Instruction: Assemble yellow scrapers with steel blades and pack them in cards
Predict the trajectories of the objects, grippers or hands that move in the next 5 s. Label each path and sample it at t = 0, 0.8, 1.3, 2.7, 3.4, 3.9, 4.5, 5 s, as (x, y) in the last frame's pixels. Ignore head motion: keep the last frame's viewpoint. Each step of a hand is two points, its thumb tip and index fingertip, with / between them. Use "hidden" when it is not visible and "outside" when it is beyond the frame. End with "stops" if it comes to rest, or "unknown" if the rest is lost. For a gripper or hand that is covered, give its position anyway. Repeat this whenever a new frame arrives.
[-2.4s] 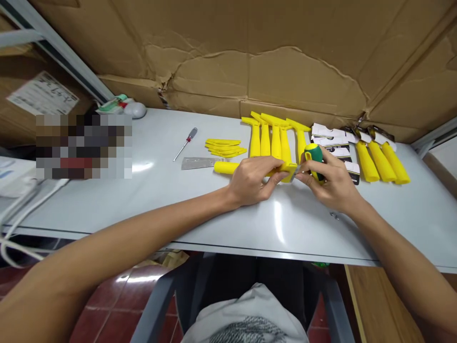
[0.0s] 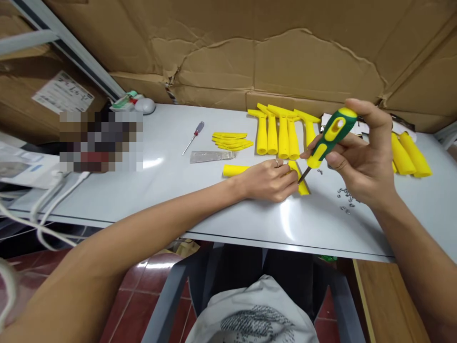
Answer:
green and yellow screwdriver: (324, 146) (343, 139) (331, 143) (337, 150) (343, 149) (356, 135) (325, 146) (325, 146)
left hand: (296, 182)/(287, 183) (299, 186)/(284, 185) (298, 184)/(286, 185) (299, 187)/(287, 186) (301, 186)/(289, 184) (301, 192)/(287, 192) stops
right hand: (321, 164)/(348, 107) (322, 156)/(387, 98) (323, 154)/(357, 103) (301, 173)/(361, 125) (313, 166)/(374, 131) (345, 140)/(388, 99) (334, 153)/(349, 108) (332, 154)/(346, 110)

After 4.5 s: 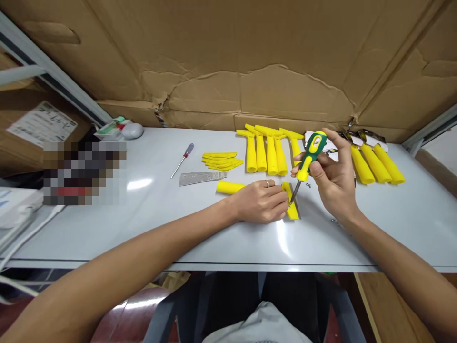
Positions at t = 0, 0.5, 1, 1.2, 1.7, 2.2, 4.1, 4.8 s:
green and yellow screwdriver: (307, 164) (307, 164) (303, 165) (302, 166) (313, 172) (309, 169) (341, 149) (333, 151)
right hand: (315, 170)/(324, 130) (313, 172)/(321, 132) (306, 175)/(315, 133) (305, 179)/(315, 134) (289, 192)/(330, 142) (300, 182)/(327, 136) (338, 156)/(363, 121) (334, 158)/(354, 123)

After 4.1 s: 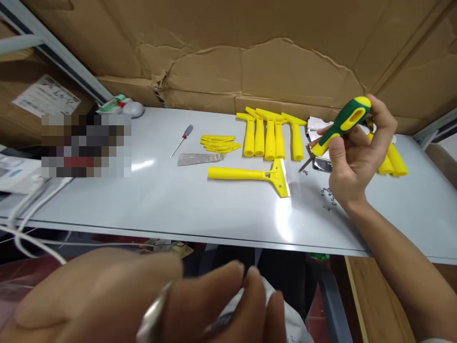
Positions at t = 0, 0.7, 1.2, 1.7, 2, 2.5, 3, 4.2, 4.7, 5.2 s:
green and yellow screwdriver: (334, 131) (327, 135) (318, 136) (321, 136) (316, 138) (318, 137) (310, 139) (296, 149) stops
stack of steel blades: (200, 159) (200, 159) (200, 159) (200, 159) (200, 159) (201, 158) (211, 151) stops
pile of thin yellow blade covers: (220, 144) (220, 144) (220, 144) (222, 141) (223, 135) stops
right hand: (329, 139)/(360, 101) (327, 142)/(352, 105) (313, 148)/(340, 109) (321, 145)/(347, 107) (312, 148)/(338, 111) (318, 145)/(342, 109) (309, 148)/(336, 113) (297, 163)/(313, 124) (297, 165)/(314, 125) (292, 170)/(306, 124)

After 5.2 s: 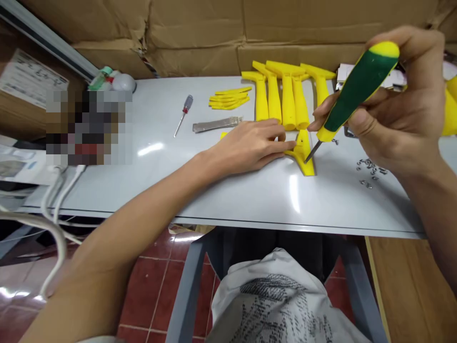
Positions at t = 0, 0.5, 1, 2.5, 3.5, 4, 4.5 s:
green and yellow screwdriver: (344, 105) (342, 112) (341, 110) (365, 102) (343, 118) (347, 115) (341, 119)
left hand: (286, 154)/(293, 148) (288, 155)/(297, 147) (287, 154)/(294, 148) (287, 153)/(295, 147) (287, 152)/(296, 148) (277, 153)/(293, 149) (279, 157)/(289, 150)
right hand: (332, 137)/(371, 51) (327, 155)/(383, 51) (338, 134)/(372, 50) (357, 121)/(415, 16) (346, 137)/(368, 68) (328, 140)/(377, 59) (324, 140)/(372, 59)

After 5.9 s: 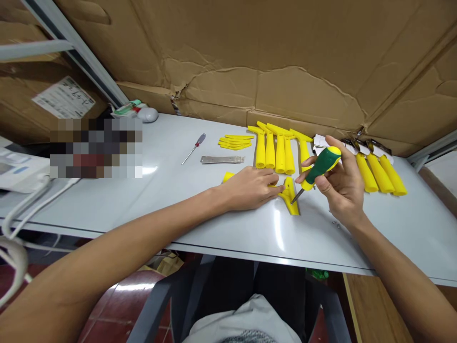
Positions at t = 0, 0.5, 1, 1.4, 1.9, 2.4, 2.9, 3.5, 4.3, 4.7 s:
green and yellow screwdriver: (315, 171) hidden (346, 159) (328, 176) (321, 181) (322, 174) stops
right hand: (316, 183)/(326, 138) (313, 189)/(319, 146) (340, 151)/(355, 128) (317, 166)/(314, 156) (312, 172)/(307, 167) (314, 188)/(311, 184) (314, 182)/(315, 182) (299, 185)/(295, 190) (299, 188)/(297, 190) (298, 186)/(300, 183)

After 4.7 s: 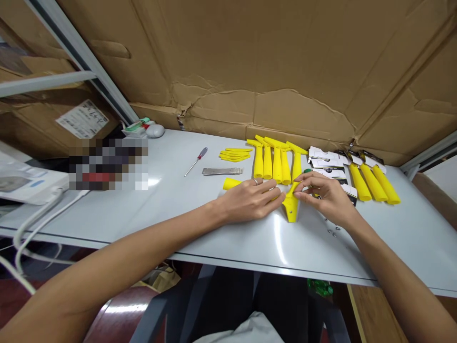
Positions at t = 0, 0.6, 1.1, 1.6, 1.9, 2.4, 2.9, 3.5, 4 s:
yellow scraper with steel blade: (263, 193) (263, 190) (264, 191) (267, 194) (270, 192) (262, 196) (253, 207) (251, 203) (252, 208)
left hand: (276, 198)/(282, 195) (278, 198)/(280, 195) (281, 199)/(286, 195) (280, 201)/(293, 196) (279, 198)/(292, 193) (280, 188)/(281, 182) (287, 207)/(272, 204) (281, 193)/(270, 199) (282, 197)/(271, 204)
right hand: (293, 195)/(296, 193) (292, 197)/(294, 189) (295, 194)/(296, 189) (293, 194)/(296, 188) (299, 185)/(299, 174) (293, 190)/(300, 193) (308, 176)/(309, 185) (310, 192)/(307, 196) (292, 197)/(288, 196)

